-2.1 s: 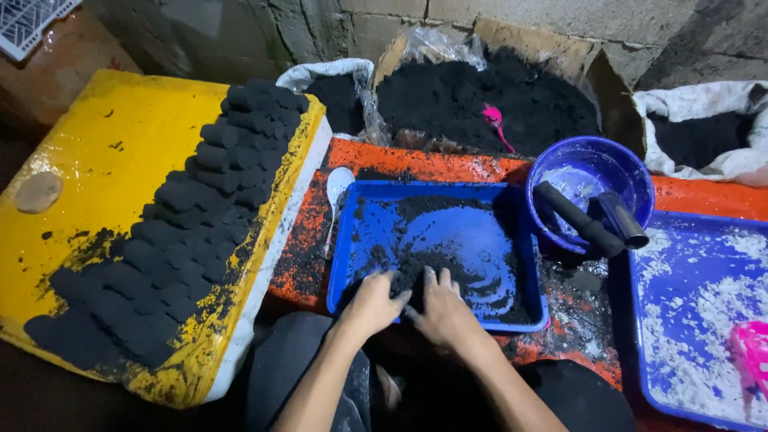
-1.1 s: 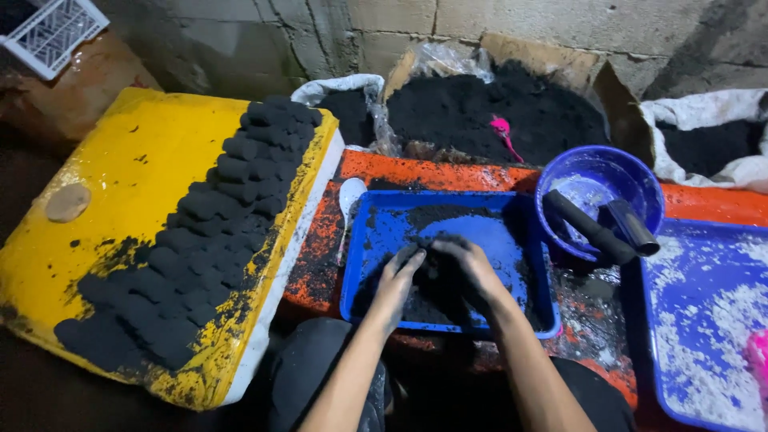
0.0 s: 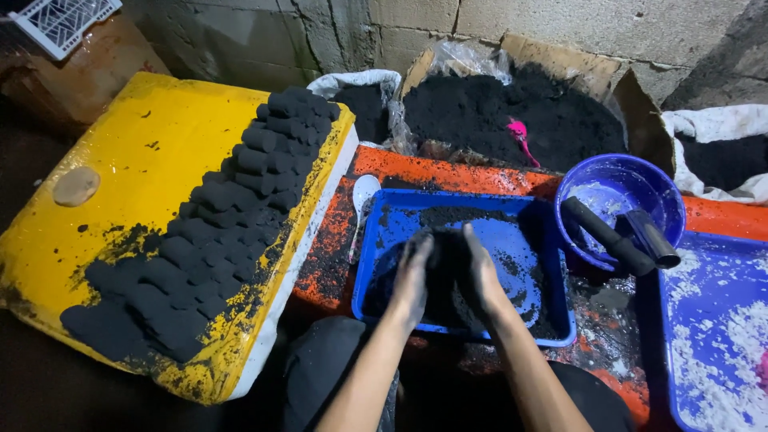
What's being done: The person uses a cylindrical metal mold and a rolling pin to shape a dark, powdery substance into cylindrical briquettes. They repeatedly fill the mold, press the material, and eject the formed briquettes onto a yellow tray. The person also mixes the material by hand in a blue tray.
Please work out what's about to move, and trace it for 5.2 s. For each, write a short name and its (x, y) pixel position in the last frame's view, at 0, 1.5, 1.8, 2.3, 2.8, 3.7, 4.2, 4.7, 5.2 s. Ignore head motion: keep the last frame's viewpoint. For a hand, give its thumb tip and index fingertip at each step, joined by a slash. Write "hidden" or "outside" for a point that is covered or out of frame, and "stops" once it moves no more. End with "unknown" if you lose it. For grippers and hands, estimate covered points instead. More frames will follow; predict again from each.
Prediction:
dark powdery charcoal mixture: (445, 270) (450, 283) (448, 280) (446, 278) (441, 278) (478, 279) (469, 299) (455, 283) (451, 275)
left hand: (429, 238)/(419, 238) (444, 261)/(442, 265) (437, 231)/(438, 245) (442, 237)/(435, 252) (422, 235)/(392, 214) (473, 281)/(481, 280) (446, 287)/(412, 268) (465, 250)/(445, 222) (467, 243)/(473, 233)
right hand: (451, 217)/(431, 229) (450, 248)/(457, 239) (445, 242)/(468, 239) (450, 238)/(458, 229) (466, 253)/(474, 237) (483, 219)/(485, 215) (484, 319)/(503, 267) (451, 310)/(445, 274) (449, 296)/(449, 261)

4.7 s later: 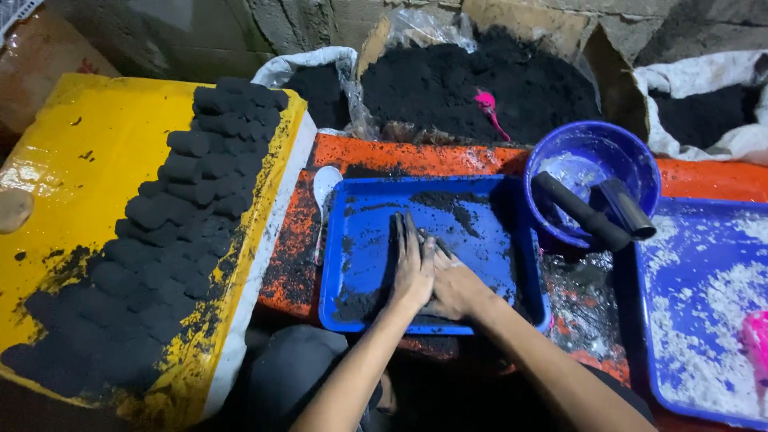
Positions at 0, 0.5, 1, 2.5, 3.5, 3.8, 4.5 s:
dark powdery charcoal mixture: (422, 278) (420, 267) (411, 269) (427, 266) (420, 265) stops
left hand: (430, 242)/(407, 213) (428, 237)/(435, 223) (414, 221)/(407, 202) (420, 248)/(410, 262) (413, 220)/(408, 255) (423, 221)/(418, 227) (417, 230)/(417, 225)
right hand: (420, 307)/(412, 268) (422, 288)/(420, 250) (407, 252)/(416, 251) (436, 215)/(428, 221) (412, 197)/(400, 213) (423, 195)/(413, 213) (438, 208)/(435, 209)

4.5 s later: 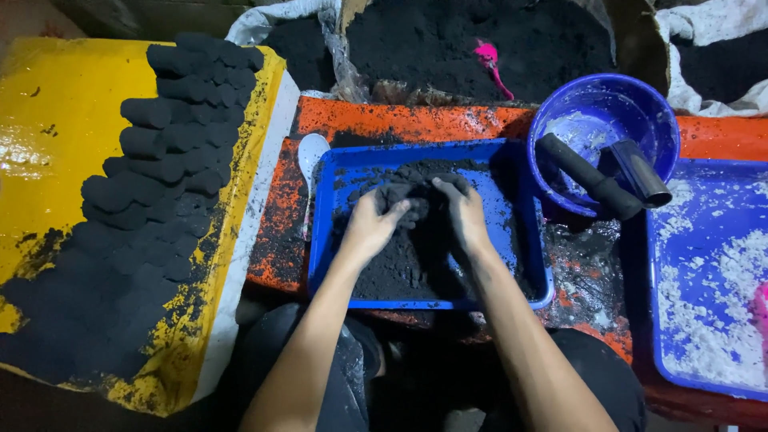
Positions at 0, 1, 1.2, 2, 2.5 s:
dark powdery charcoal mixture: (414, 238) (407, 237) (416, 238) (425, 222) (419, 220)
left hand: (407, 204)/(409, 197) (394, 193)/(382, 218) (398, 198)/(385, 217) (450, 259)/(444, 220) (440, 255)/(445, 211)
right hand: (431, 179)/(428, 180) (422, 182)/(424, 180) (449, 180)/(454, 174) (460, 172)/(459, 176) (447, 177)/(453, 181)

